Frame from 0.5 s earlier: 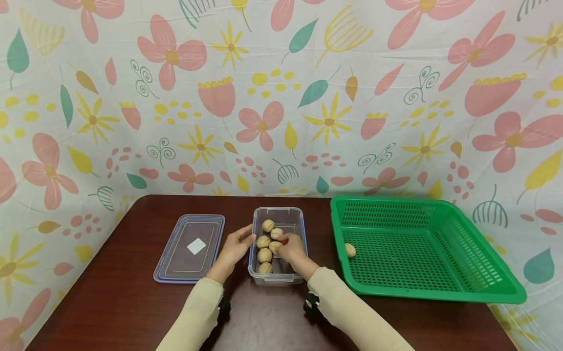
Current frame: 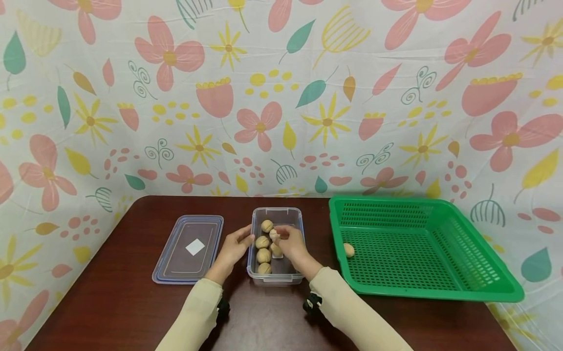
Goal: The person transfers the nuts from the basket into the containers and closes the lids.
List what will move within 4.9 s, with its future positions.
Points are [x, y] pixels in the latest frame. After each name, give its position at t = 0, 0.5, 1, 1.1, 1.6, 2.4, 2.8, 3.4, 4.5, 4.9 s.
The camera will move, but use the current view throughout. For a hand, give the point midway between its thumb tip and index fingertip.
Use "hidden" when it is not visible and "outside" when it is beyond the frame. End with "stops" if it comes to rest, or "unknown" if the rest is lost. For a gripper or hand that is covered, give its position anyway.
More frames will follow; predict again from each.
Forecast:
right hand: [284, 235] [282, 219] [296, 198] [300, 195] [327, 187] [358, 198] [357, 205] [357, 229] [355, 247] [354, 244]

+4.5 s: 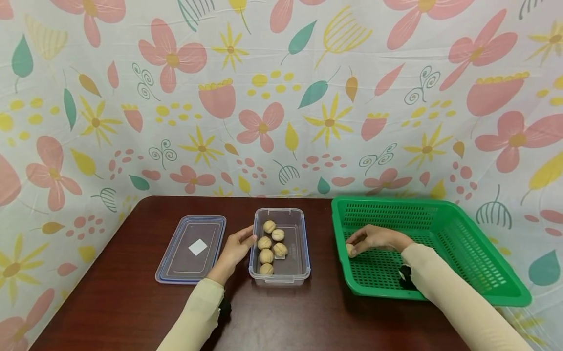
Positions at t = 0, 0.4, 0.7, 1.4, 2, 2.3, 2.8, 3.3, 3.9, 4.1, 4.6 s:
light brown walnut: [350, 250] [349, 246] [349, 238] [349, 224] [347, 211] [343, 207] [328, 207] [309, 207] [284, 220] [281, 227] [280, 243]
right hand: [358, 248] [357, 245] [357, 236] [358, 222] [356, 207] [352, 204] [340, 204] [320, 204] [294, 217] [291, 224] [289, 242]

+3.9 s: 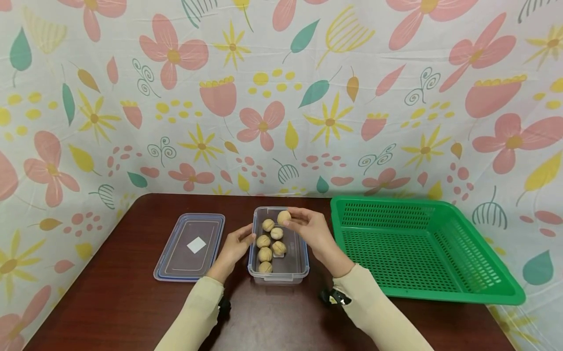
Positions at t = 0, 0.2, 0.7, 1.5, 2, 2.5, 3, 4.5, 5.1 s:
light brown walnut: [284, 218] [282, 225] [280, 241] [277, 251] [281, 260] [284, 268] stops
left hand: [263, 230] [263, 230] [264, 229] [263, 229] [263, 229] [259, 227] [250, 224] [184, 237] [187, 241]
right hand: [294, 216] [291, 223] [289, 240] [285, 250] [287, 248] [283, 240] [269, 232] [221, 255] [217, 259]

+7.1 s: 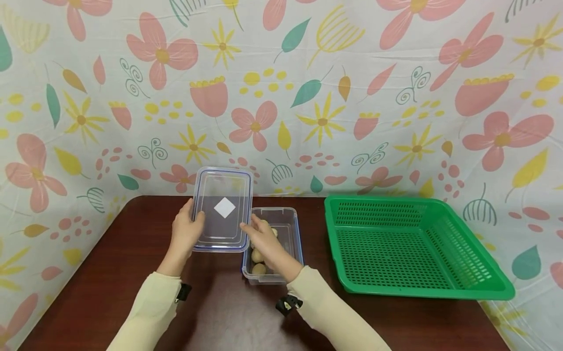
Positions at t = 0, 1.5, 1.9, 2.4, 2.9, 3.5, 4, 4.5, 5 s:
clear plastic lid with blue rim: [222, 210] [269, 205] [270, 215] [269, 220] [269, 235] [272, 240] [273, 241] [273, 242] hidden
left hand: [205, 206] [236, 203] [245, 203] [244, 206] [252, 219] [257, 226] [258, 227] [252, 236] unknown
right hand: [257, 218] [312, 204] [309, 210] [307, 214] [306, 221] [306, 228] [306, 229] [309, 237] unknown

